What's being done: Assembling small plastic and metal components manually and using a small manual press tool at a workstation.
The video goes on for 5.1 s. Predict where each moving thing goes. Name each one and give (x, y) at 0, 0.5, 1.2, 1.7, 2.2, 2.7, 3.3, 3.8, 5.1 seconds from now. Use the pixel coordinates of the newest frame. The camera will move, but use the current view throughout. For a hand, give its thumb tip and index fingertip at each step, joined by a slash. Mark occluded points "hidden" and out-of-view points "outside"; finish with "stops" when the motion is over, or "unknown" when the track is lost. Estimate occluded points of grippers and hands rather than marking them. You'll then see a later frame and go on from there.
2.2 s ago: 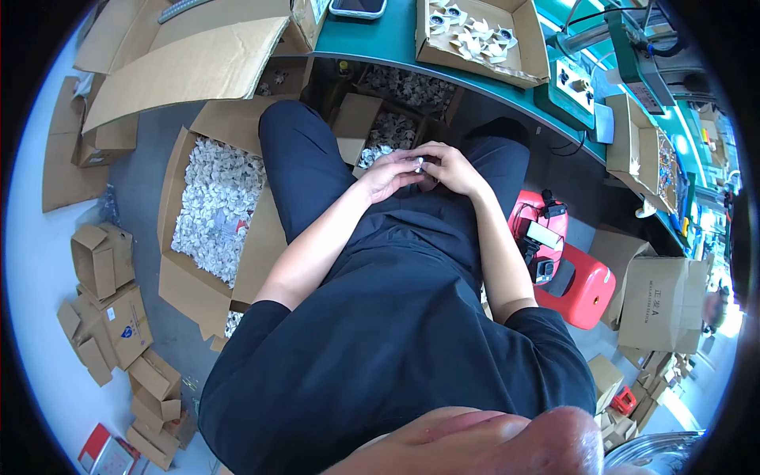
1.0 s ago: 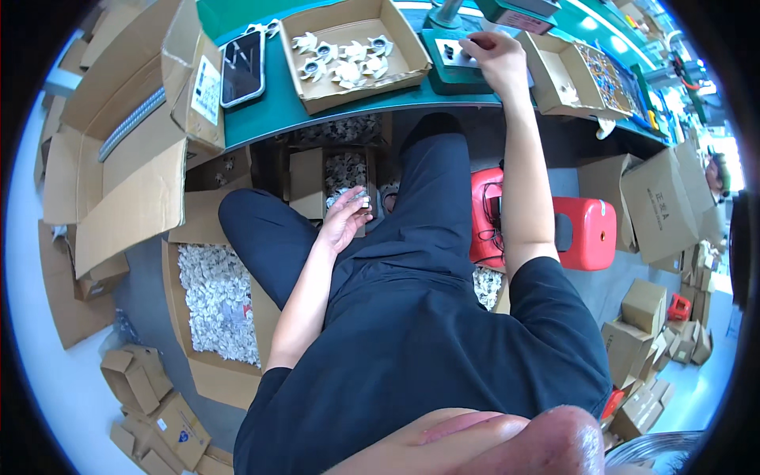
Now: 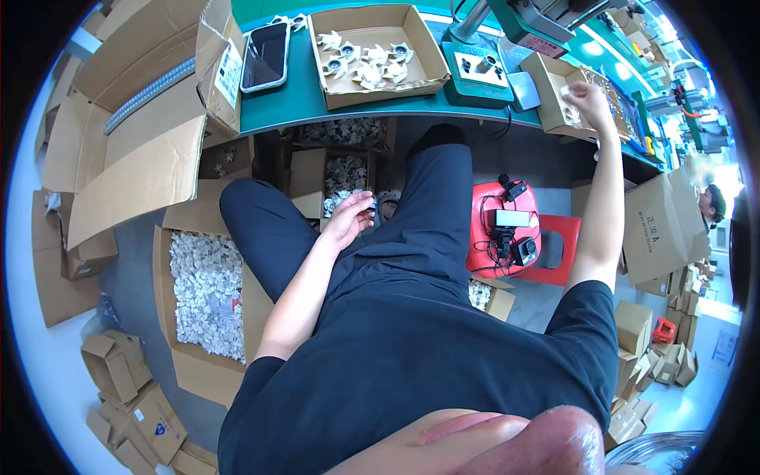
small metal ring: hidden hidden hidden hidden hidden (373, 201) (430, 133) (490, 68) (484, 68)
white plastic fan impeller: (568, 93) (499, 57) (491, 60) (507, 64) (496, 59) (431, 61) hidden hidden hidden
right hand: (563, 97)/(567, 90) (496, 65)/(499, 55) (498, 68)/(491, 54) (507, 53)/(507, 53) (492, 68)/(496, 51) (441, 66)/(444, 46) (376, 219)/(366, 204) (490, 72)/(497, 63) (552, 91)/(552, 76)

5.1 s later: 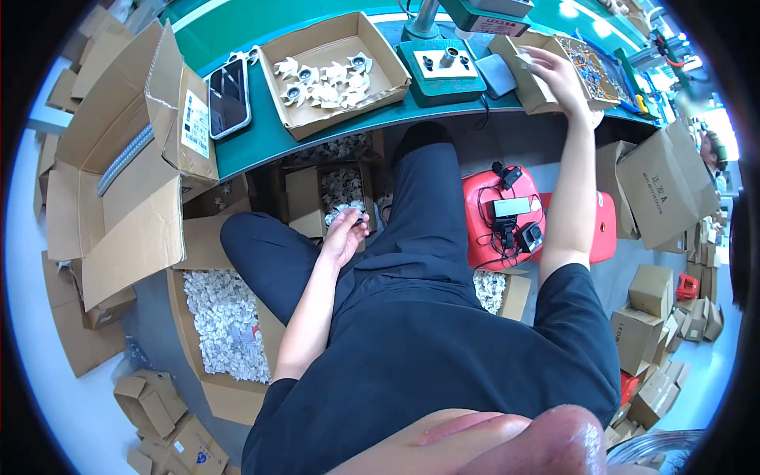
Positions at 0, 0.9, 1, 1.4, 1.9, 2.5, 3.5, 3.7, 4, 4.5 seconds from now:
small metal ring: (363, 218) (368, 218) (371, 217) (380, 215) (373, 217) hidden (330, 255) (345, 230) (369, 193) (455, 52)
white plastic fan impeller: (525, 59) (469, 50) (468, 52) (472, 55) (470, 54) (467, 54) hidden hidden hidden hidden
left hand: (355, 212)/(357, 210) (360, 212)/(361, 212) (361, 211)/(362, 211) (372, 208)/(373, 207) (365, 212)/(367, 210) (354, 213)/(353, 205) (337, 260)/(315, 197) (343, 265)/(321, 196) (344, 260)/(333, 210) (266, 243)/(254, 234)
right hand: (529, 67)/(526, 51) (467, 51)/(465, 45) (469, 48)/(466, 44) (469, 51)/(469, 48) (508, 23)/(495, 21) (466, 47)/(463, 34) (361, 221)/(318, 193) (350, 264)/(324, 257) (375, 225)/(360, 207) (441, 55)/(454, 45)

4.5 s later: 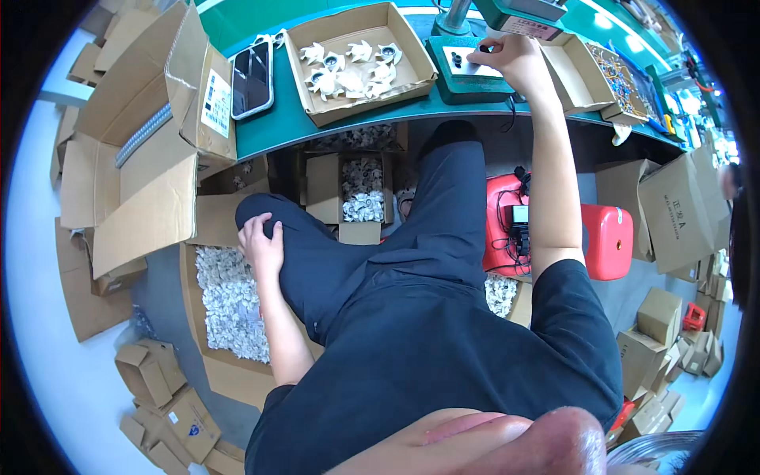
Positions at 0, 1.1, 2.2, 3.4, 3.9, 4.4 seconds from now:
white plastic fan impeller: hidden (570, 82) (496, 45) (485, 53) (500, 52) (505, 41)
left hand: (279, 225)/(268, 215) (265, 216)/(263, 215) stops
right hand: (470, 52)/(484, 43) (561, 91)/(554, 81) (503, 49)/(506, 36) (496, 59)/(492, 49) (506, 40)/(506, 37) (495, 57)/(505, 40)

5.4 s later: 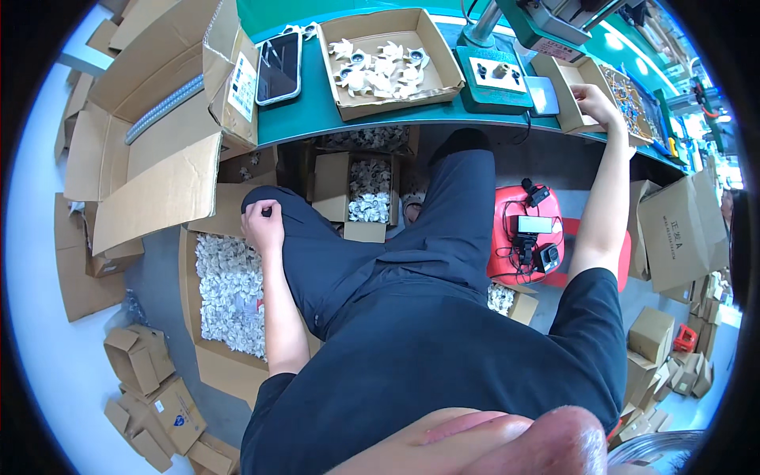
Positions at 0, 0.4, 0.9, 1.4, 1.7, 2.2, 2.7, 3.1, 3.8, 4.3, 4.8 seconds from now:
stack of metal rings: hidden hidden hidden (238, 70) (215, 73) (150, 90) (396, 167) (417, 183) (373, 230) (374, 220) (373, 219)
white plastic fan impeller: hidden hidden hidden hidden hidden (598, 78) (449, 142) (451, 172) (524, 68) (523, 60) (511, 62)
left hand: (274, 204)/(272, 204) (274, 199)/(272, 201) (214, 165)/(242, 144) (245, 79)/(241, 64) (261, 76)/(253, 64) (143, 91)/(165, 75) (393, 159)/(409, 160) (418, 176)/(429, 179) (375, 224)/(383, 225) (375, 213)/(382, 216) (371, 210)/(380, 213)
right hand: (568, 101)/(562, 92) (569, 98)/(561, 92) (569, 89)/(561, 91) (563, 88)/(557, 89) (563, 86)/(558, 89) (596, 79)/(595, 69) (436, 155)/(426, 127) (433, 189)/(428, 166) (506, 69)/(512, 58) (517, 64)/(524, 54) (517, 69)/(519, 58)

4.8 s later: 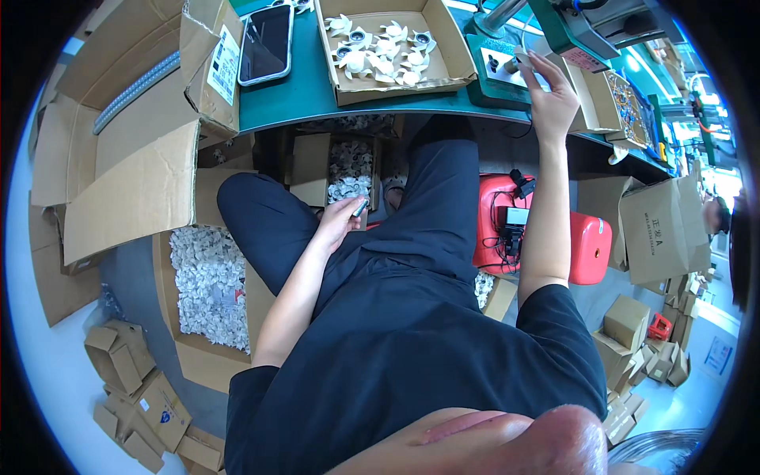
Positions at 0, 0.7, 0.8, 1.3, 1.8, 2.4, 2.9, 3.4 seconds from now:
white plastic fan impeller: (524, 59) (523, 60) (522, 62) (529, 67) (529, 68) (522, 62) (480, 40) hidden
right hand: (529, 67)/(533, 57) (527, 71)/(524, 60) (526, 72)/(524, 60) (550, 55)/(546, 52) (527, 71)/(531, 56) (530, 67)/(537, 58) (496, 60)/(505, 42) (561, 103)/(579, 90)

